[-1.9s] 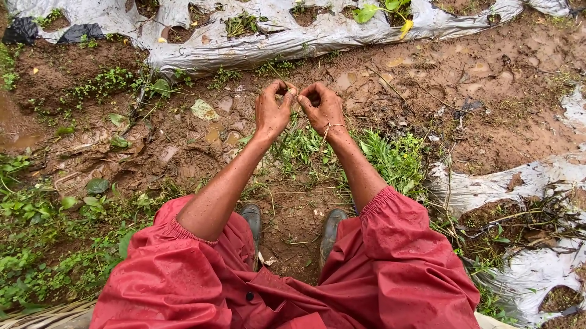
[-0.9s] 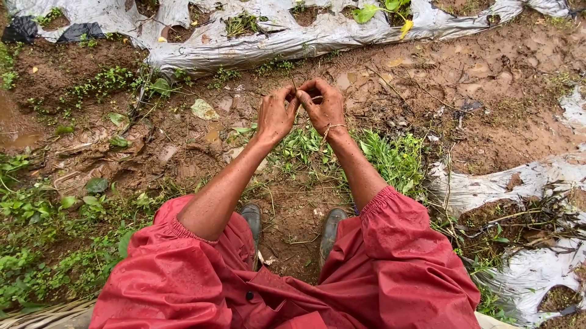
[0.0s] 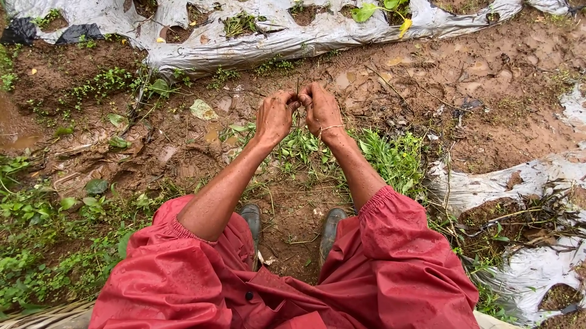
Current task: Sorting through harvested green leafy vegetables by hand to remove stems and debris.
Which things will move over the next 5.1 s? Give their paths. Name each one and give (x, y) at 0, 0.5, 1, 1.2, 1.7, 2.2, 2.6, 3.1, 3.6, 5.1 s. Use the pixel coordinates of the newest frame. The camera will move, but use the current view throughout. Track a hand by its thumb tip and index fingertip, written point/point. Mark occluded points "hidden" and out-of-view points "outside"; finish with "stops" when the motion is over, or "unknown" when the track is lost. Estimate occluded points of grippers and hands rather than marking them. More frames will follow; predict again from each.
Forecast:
bunch of green leafy stems: (297, 102) (296, 103) (300, 102) (301, 106) (303, 114) (287, 107) (286, 124) (281, 124) (280, 114) (293, 95)
left hand: (298, 108)/(297, 108) (296, 100)/(296, 102) (298, 107)/(302, 101) (296, 106)/(306, 99) (300, 108)/(313, 104) (295, 88)/(294, 85) (278, 77)/(286, 80) (262, 71)/(274, 71) (257, 73)/(271, 71) (284, 77)/(293, 80)
right hand: (303, 97)/(304, 99) (305, 89)/(306, 77) (305, 82)/(299, 85) (311, 81)/(304, 85) (317, 80)/(310, 84) (346, 84)/(356, 59) (286, 115)/(276, 104) (279, 114)/(277, 114) (277, 117)/(278, 112) (312, 81)/(309, 81)

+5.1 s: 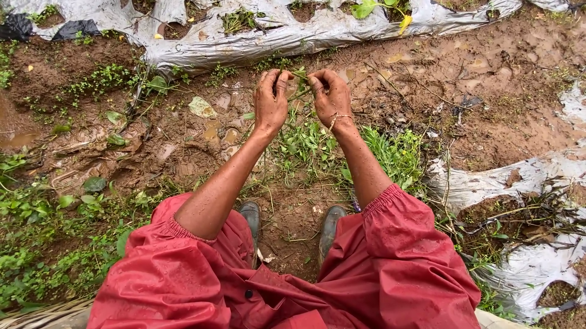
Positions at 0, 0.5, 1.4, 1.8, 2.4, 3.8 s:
bunch of green leafy stems: (293, 91) (285, 94) (293, 96) (280, 122) (298, 102) (297, 103)
left hand: (283, 73)/(293, 76) (296, 83)/(294, 93) (296, 78)/(299, 78) (269, 61)/(278, 65) (300, 74)/(294, 70) (295, 77)/(299, 77)
right hand: (312, 78)/(309, 78) (348, 61)/(343, 66) (338, 76)/(337, 66) (296, 110)/(284, 94) (294, 95)/(300, 94) (318, 80)/(316, 80)

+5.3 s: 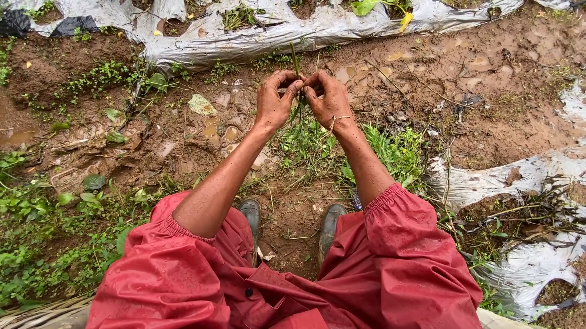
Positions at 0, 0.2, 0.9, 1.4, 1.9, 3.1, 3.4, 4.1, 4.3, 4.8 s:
bunch of green leafy stems: (299, 99) (299, 96) (300, 101) (292, 97) (293, 100) (280, 92) (273, 86) (269, 75) (266, 70) (275, 75)
left hand: (298, 80)/(302, 78) (299, 80)/(303, 78) (302, 83)/(299, 83) (295, 79)/(288, 80) (293, 73)/(287, 77) (278, 66)/(274, 74) (268, 64)/(262, 69) (262, 55)/(255, 52) (261, 52)/(255, 50) (273, 52)/(267, 51)
right hand: (303, 89)/(303, 87) (302, 88)/(301, 86) (314, 86)/(314, 85) (319, 79)/(311, 77) (303, 85)/(300, 84) (293, 72)/(293, 71) (283, 72)/(278, 67) (302, 64)/(294, 62) (292, 71)/(288, 68) (275, 83)/(274, 77)

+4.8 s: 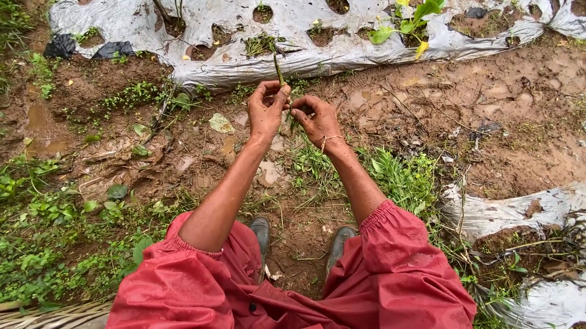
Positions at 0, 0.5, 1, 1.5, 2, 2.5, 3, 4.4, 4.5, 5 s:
bunch of green leafy stems: (289, 105) (292, 111) (280, 100) (282, 97) (294, 105) (287, 113) (273, 96) (291, 110) (292, 112) (281, 96)
left hand: (289, 85)/(283, 83) (292, 93)/(289, 87) (273, 83)/(272, 78) (274, 86)/(276, 80) (286, 92)/(294, 86) (277, 96)/(285, 91) (260, 81)/(272, 73) (284, 90)/(288, 83) (287, 92)/(291, 85) (262, 82)/(267, 76)
right hand: (289, 112)/(289, 107) (293, 110)/(291, 109) (320, 92)/(318, 88) (338, 79)/(333, 76) (304, 98)/(312, 95) (295, 100)/(293, 98) (309, 91)/(308, 87) (289, 105)/(288, 99) (290, 105)/(290, 100) (331, 85)/(331, 83)

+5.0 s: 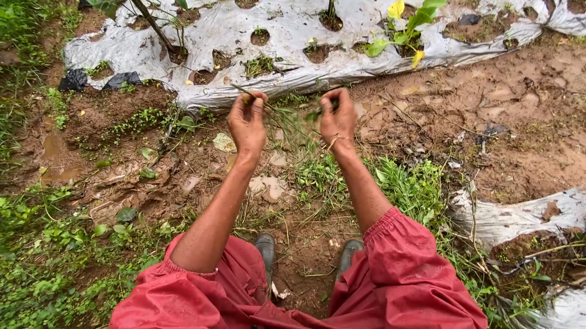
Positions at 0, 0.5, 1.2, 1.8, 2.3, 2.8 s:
bunch of green leafy stems: (275, 111) (275, 104) (296, 121) (286, 120) (296, 120) (294, 122)
left hand: (256, 100)/(260, 94) (257, 96)/(258, 89) (301, 115)/(290, 101) (274, 106)/(278, 101) (293, 113)/(300, 107) (292, 111)/(299, 107)
right hand: (324, 98)/(323, 96) (365, 123)/(387, 103) (302, 117)/(303, 117) (332, 95)/(328, 94) (304, 125)/(302, 118) (306, 126)/(306, 124)

